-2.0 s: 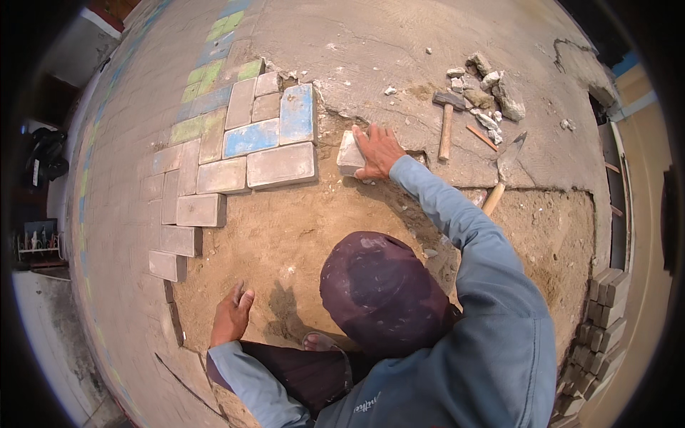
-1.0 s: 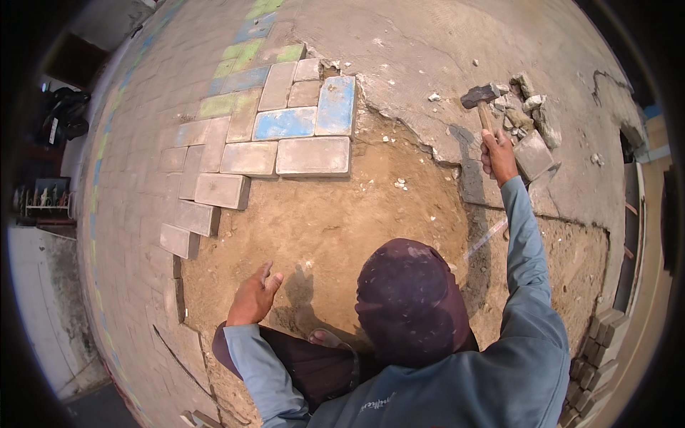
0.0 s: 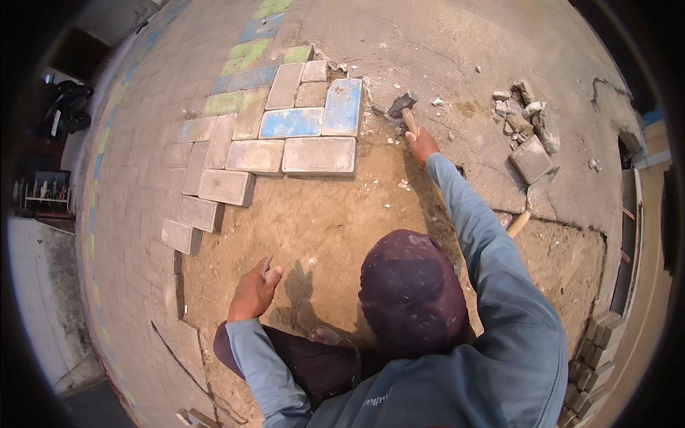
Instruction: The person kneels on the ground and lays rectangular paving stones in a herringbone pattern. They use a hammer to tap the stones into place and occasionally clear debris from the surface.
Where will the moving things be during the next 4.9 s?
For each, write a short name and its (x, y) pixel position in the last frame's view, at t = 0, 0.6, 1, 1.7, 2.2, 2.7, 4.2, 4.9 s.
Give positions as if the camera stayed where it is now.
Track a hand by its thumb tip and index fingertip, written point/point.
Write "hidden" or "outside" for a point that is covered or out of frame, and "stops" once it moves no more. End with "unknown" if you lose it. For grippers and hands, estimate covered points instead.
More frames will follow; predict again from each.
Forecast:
wooden-handled hammer: (411, 123) (410, 123) (452, 45) (459, 14) (399, 83) (394, 120) (391, 91) (402, 90)
right hand: (407, 120)/(417, 125) (408, 120)/(418, 125) (438, 66)/(440, 76) (434, 34)/(440, 42) (399, 99)/(405, 111) (390, 133)/(400, 139) (387, 109)/(392, 119) (398, 109)/(401, 120)

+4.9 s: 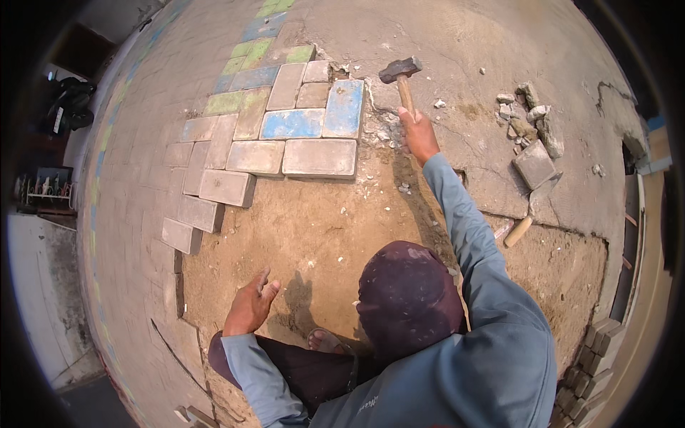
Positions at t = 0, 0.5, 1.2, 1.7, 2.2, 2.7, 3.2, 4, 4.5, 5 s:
wooden-handled hammer: (405, 92) (399, 131) (399, 129) (460, 16) (402, 56) (399, 127) (393, 111) (395, 130) (446, 71) (467, 106)
right hand: (400, 111)/(403, 123) (392, 136)/(400, 143) (395, 138)/(405, 142) (430, 25)/(437, 36) (405, 85)/(407, 93) (397, 147)/(408, 151) (395, 131)/(406, 129) (399, 149)/(410, 152) (426, 85)/(429, 94) (467, 124)/(476, 133)

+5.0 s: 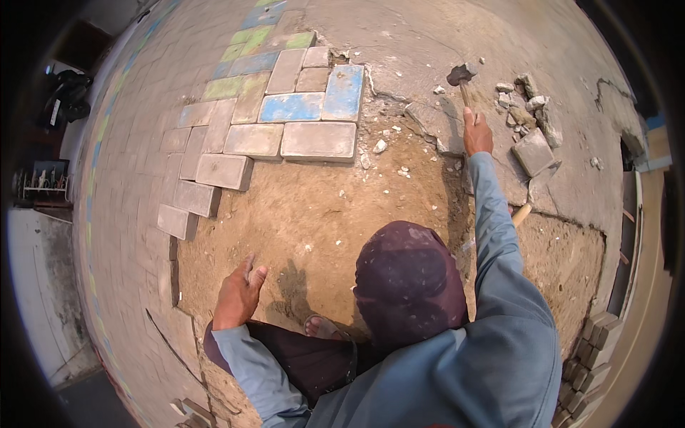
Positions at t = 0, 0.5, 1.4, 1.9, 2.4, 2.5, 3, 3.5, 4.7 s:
wooden-handled hammer: (467, 93) (490, 119) stops
left hand: (264, 269)/(250, 256) (266, 265)/(251, 254) (271, 267)/(257, 257) (272, 265)/(258, 254) (269, 269)/(255, 257) (269, 271)/(255, 259) (270, 272)/(256, 259) (282, 259)/(267, 246) (270, 276)/(256, 260)
right hand: (466, 110)/(475, 120) (366, 117)/(366, 103) (367, 128)/(367, 115) (375, 118)/(379, 108) (365, 159)/(372, 148) (364, 163)/(370, 149) (405, 175)/(411, 167) (399, 192)/(403, 175) (409, 186)/(426, 164)

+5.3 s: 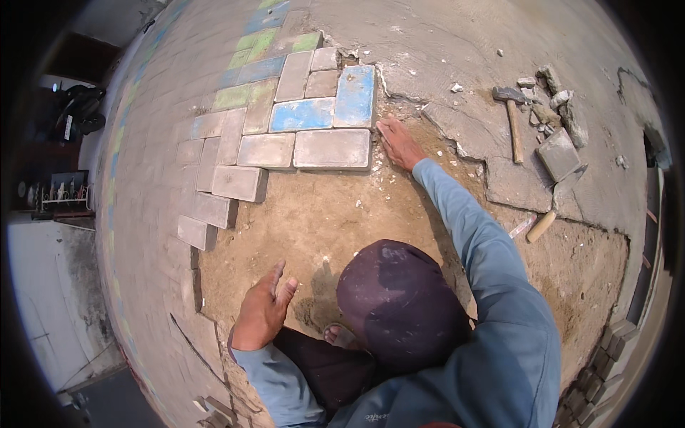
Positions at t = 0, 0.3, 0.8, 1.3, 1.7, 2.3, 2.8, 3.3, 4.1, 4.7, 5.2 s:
paver with green and blue paint: hidden hidden hidden hidden outside outside outside outside (548, 426) (528, 377) (524, 377)
left hand: (292, 277)/(277, 260) (248, 260)/(233, 224) (114, 214)/(111, 158) (142, 207)/(146, 158) (278, 138)/(288, 134) (318, 88)/(316, 82) (508, 154)/(504, 121) (562, 55)/(543, 35) (472, 83)/(460, 76) (435, 94)/(432, 81) (409, 140)/(403, 125)
right hand: (377, 137)/(379, 118) (375, 153)/(375, 132) (381, 153)/(377, 133) (430, 214)/(436, 197) (560, 211)/(567, 216) (527, 331)/(525, 333) (575, 413)/(580, 420) (577, 426)/outside outside (532, 386)/(536, 390) (597, 407)/(588, 423)

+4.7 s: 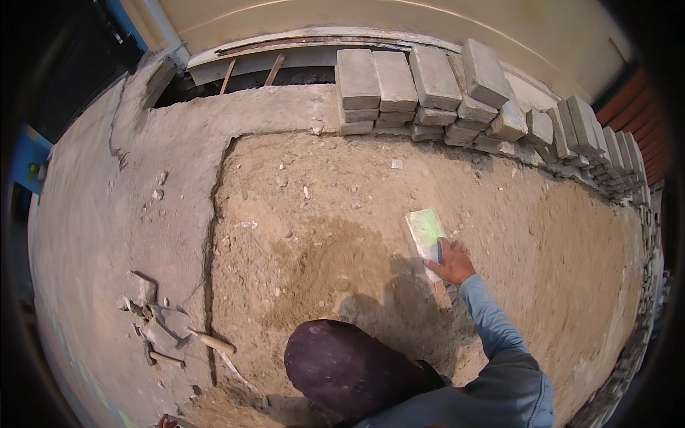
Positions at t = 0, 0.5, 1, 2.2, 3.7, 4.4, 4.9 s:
wooden-handled hammer: (162, 357) (162, 357) (162, 357) (162, 357) (162, 357) (152, 356) (165, 422)
rectangular grey paver: (485, 73) (483, 68) hidden (191, 416) (198, 423) stops
left hand: (168, 419)/(163, 409) outside/(193, 424) outside outside outside (200, 407)/(191, 423) unknown
right hand: (432, 256)/(443, 234) (473, 73)/(499, 72) (447, 79)/(460, 69) (198, 422)/(184, 402) (215, 421)/(199, 413) (158, 353)/(162, 346) (170, 417)/(168, 407)

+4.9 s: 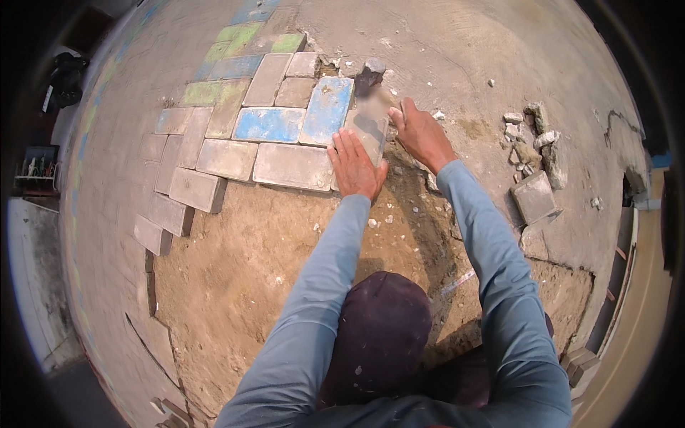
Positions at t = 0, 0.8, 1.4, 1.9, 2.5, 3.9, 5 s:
wooden-handled hammer: (383, 98) (393, 102) (390, 122) (388, 114) (407, 96) (480, 170) (480, 171)
right hand: (391, 113)/(406, 115) (399, 121)/(414, 119) (394, 133)/(408, 131) (395, 137)/(405, 134) (408, 125)/(419, 127) (481, 193)/(491, 175) (482, 191)/(491, 176)

